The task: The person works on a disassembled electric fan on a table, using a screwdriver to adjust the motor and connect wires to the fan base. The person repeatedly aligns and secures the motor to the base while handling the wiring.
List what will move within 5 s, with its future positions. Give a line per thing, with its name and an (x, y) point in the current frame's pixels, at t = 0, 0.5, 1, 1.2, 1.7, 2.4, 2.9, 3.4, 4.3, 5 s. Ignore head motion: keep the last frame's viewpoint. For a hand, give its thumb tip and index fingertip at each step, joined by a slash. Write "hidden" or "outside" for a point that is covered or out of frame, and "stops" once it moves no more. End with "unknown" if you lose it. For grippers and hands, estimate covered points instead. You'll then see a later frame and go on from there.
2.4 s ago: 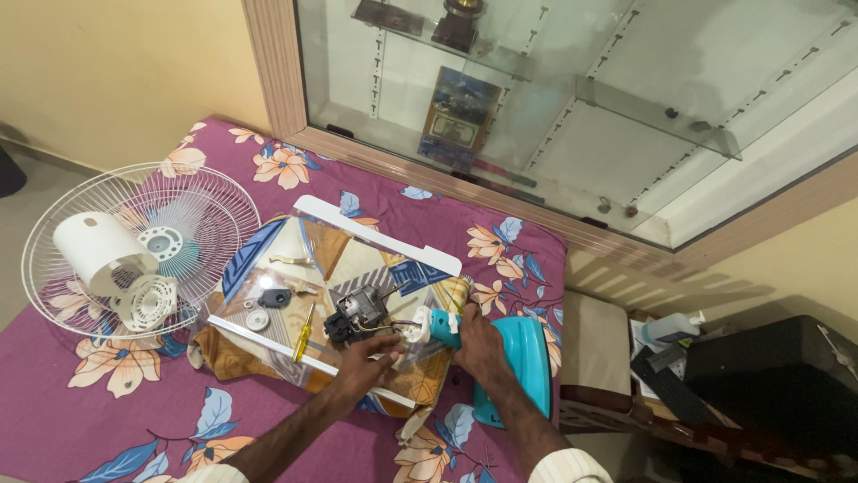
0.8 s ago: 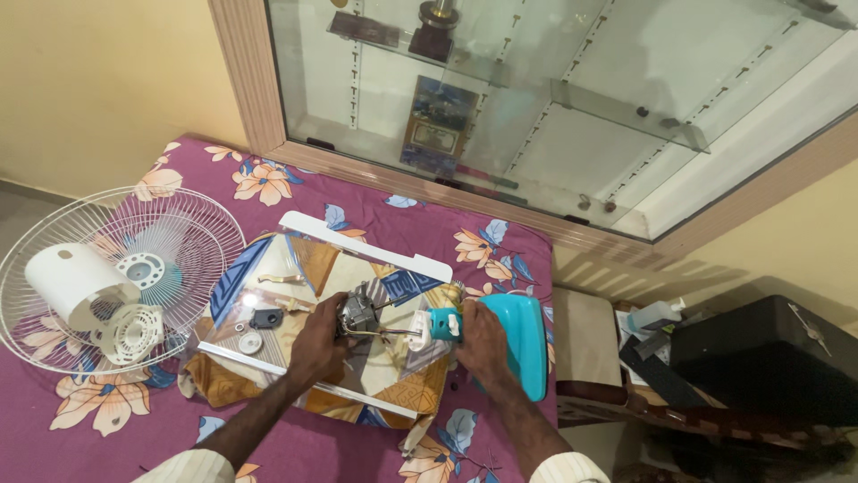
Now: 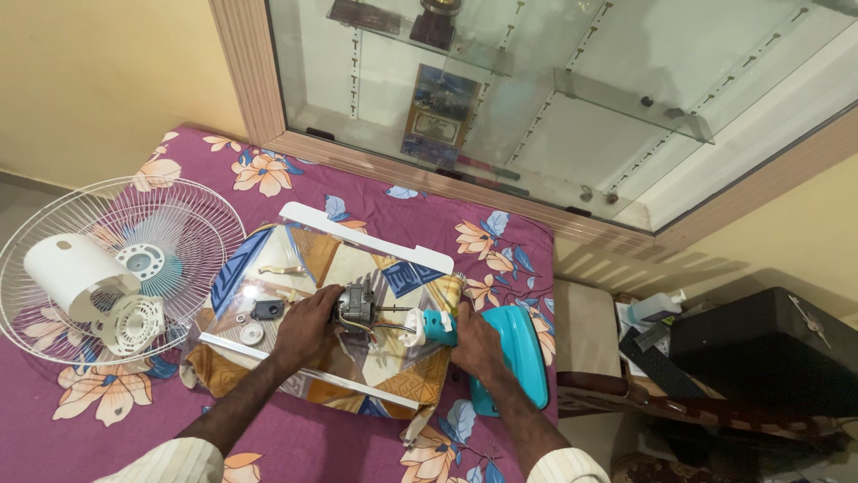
left hand: (342, 330)/(342, 285) (343, 334)/(334, 289) (338, 342)/(329, 293) (339, 340)/(323, 291) (398, 365)/(394, 339) (406, 359)/(400, 339) (407, 361)/(398, 353) (412, 350)/(398, 345) (398, 334)/(390, 326) (407, 339)/(410, 353)
right hand: (459, 345)/(460, 311) (452, 349)/(455, 304) (449, 349)/(457, 303) (450, 351)/(458, 312) (451, 354)/(462, 316) (451, 352)/(459, 314) (451, 351)/(449, 310) (438, 353)/(451, 308) (452, 357)/(456, 328) (455, 364)/(448, 326)

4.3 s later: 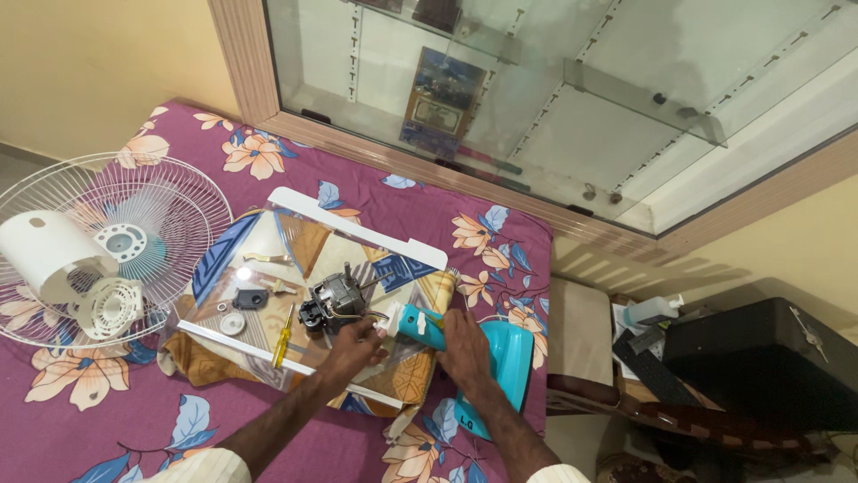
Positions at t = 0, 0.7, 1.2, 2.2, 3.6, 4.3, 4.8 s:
teal fan base with neck: (499, 360) (505, 353) (512, 344) (512, 321) (493, 343) (491, 345) (498, 351)
left hand: (386, 328)/(379, 319) (395, 333)/(398, 347) (391, 339)/(399, 351) (386, 326)/(401, 342) (375, 335)/(380, 324) stops
right hand: (441, 353)/(446, 324) (443, 361)/(437, 323) (447, 359)/(442, 332) (451, 341)/(442, 313) (433, 345)/(434, 310) (434, 341)/(437, 304) (436, 342)/(444, 310)

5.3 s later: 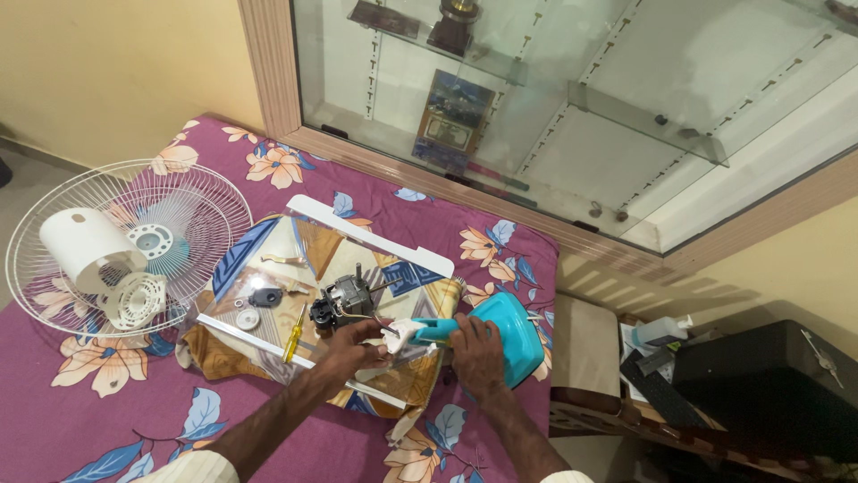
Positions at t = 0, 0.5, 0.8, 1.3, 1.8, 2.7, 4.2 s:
grey metal fan motor: (345, 302) (345, 302) (345, 302) (345, 302) (345, 302) (355, 296) (363, 337)
small yellow screwdriver: (434, 343) (431, 357) (435, 358) (436, 358) (444, 325) hidden hidden
left hand: (384, 350)/(390, 326) (377, 352)/(387, 330) (379, 350)/(387, 329) (378, 347)/(383, 327) (381, 347)/(380, 321) (355, 329)/(335, 287) (359, 321)/(340, 361)
right hand: (454, 341)/(456, 333) (445, 357)/(450, 347) (443, 354)/(452, 348) (435, 355)/(451, 343) (438, 342)/(456, 319) (438, 320)/(463, 291) (458, 332)/(473, 303)

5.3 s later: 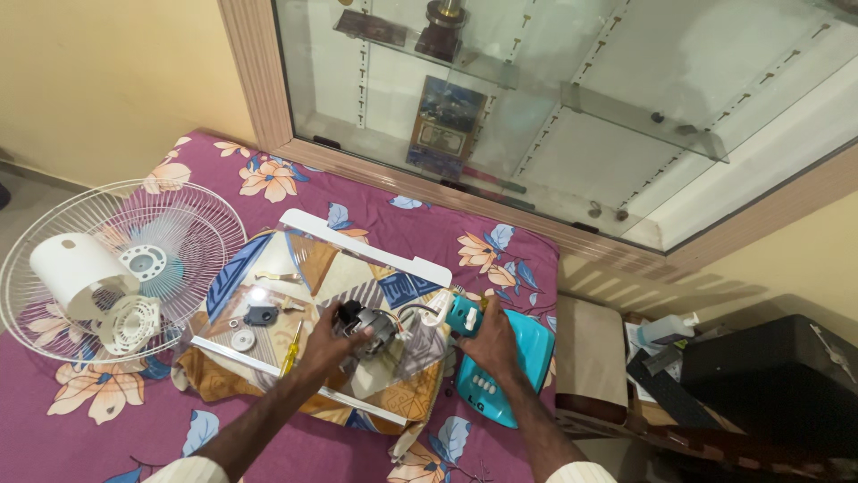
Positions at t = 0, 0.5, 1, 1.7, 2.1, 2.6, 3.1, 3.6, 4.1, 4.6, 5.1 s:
grey metal fan motor: (369, 329) (370, 328) (364, 326) (349, 335) (352, 339) (351, 350) (338, 334) (330, 329) (341, 360) (353, 349) (336, 320)
teal fan base with neck: (517, 353) (519, 354) (509, 357) (515, 347) (510, 344) (510, 346) (524, 362) (518, 364) (530, 379) (526, 382) (524, 374)
left hand: (371, 331)/(339, 304) (379, 355)/(375, 312) (382, 353)/(340, 323) (347, 370)/(338, 322) (348, 380)/(347, 318) (346, 393)/(349, 322) (341, 380)/(336, 312) (334, 373)/(323, 312) (326, 407)/(345, 332) (355, 403)/(348, 324) (360, 353)/(316, 308)
right hand: (458, 338)/(483, 302) (458, 332)/(482, 297) (450, 339)/(472, 309) (462, 350)/(454, 318) (450, 339)/(444, 313) (444, 343)/(449, 310) (456, 347)/(470, 311) (449, 361)/(467, 317) (447, 352)/(463, 307) (441, 349)/(465, 310) (455, 362)/(467, 320)

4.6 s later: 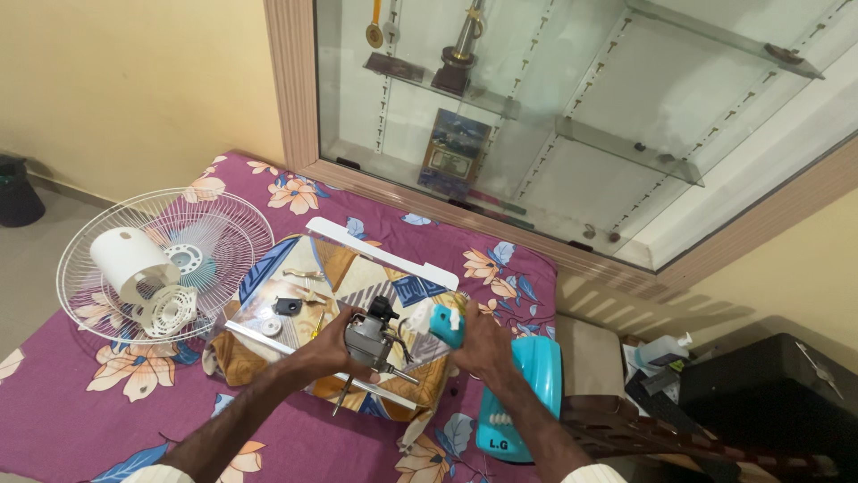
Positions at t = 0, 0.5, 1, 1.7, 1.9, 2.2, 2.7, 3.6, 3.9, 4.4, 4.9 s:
grey metal fan motor: (370, 337) (356, 311) (353, 312) (376, 316) (375, 316) (370, 316) (359, 311) (358, 308) (357, 307) (361, 316) (360, 320)
teal fan base with neck: (526, 376) (524, 367) (517, 357) (514, 369) (515, 370) (515, 366) (513, 362) (509, 366) (511, 367) (507, 354) (508, 361)
left hand: (372, 381)/(366, 316) (378, 336)/(338, 300) (379, 337)/(333, 308) (391, 352)/(362, 295) (390, 352)/(362, 297) (382, 350)/(353, 295) (376, 342)/(338, 296) (377, 341)/(339, 299) (377, 339)/(339, 297) (375, 351)/(342, 302) (373, 358)/(347, 295)
right hand: (448, 345)/(471, 310) (461, 357)/(472, 318) (453, 344)/(469, 321) (451, 355)/(472, 322) (447, 356)/(471, 320) (453, 354)/(468, 313) (461, 344)/(464, 318) (450, 344)/(463, 316) (453, 349)/(467, 313) (450, 345)/(453, 321) (442, 359)/(443, 322)

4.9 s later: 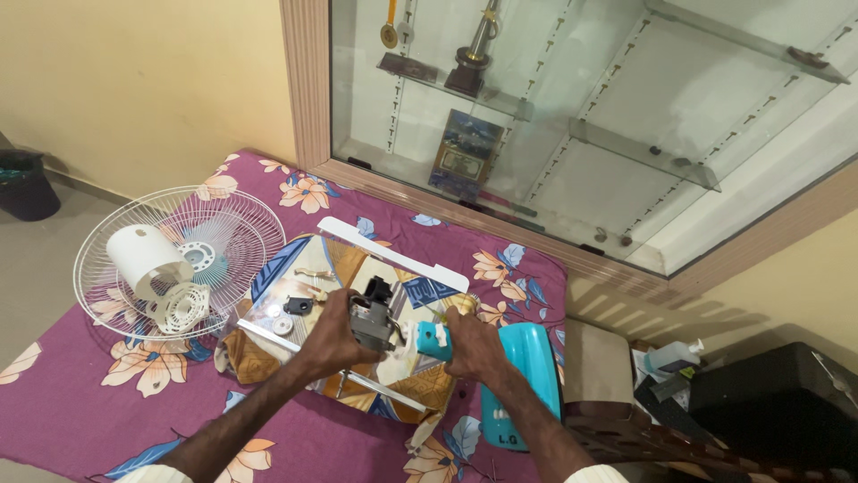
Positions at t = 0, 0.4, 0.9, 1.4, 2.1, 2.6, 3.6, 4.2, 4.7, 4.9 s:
grey metal fan motor: (371, 321) (365, 312) (357, 318) (362, 318) (391, 294) (434, 298) (431, 309) (426, 306) (415, 304) (416, 305)
teal fan base with neck: (519, 365) (509, 354) (509, 344) (511, 353) (499, 371) (491, 388) (490, 398) (495, 394) (525, 377) (527, 377)
left hand: (384, 358)/(358, 295) (377, 346)/(346, 299) (375, 347)/(355, 334) (381, 348)/(350, 304) (401, 304)/(378, 275) (439, 299)/(430, 280) (438, 310)/(422, 289) (429, 302)/(414, 283) (414, 295)/(394, 284) (412, 298)/(394, 284)
right hand: (451, 361)/(454, 324) (451, 340)/(450, 319) (456, 333)/(447, 314) (452, 345)/(448, 320) (438, 349)/(459, 308) (456, 347)/(478, 315) (451, 362)/(477, 314) (455, 356)/(476, 322) (469, 340)/(490, 324) (468, 343)/(488, 328)

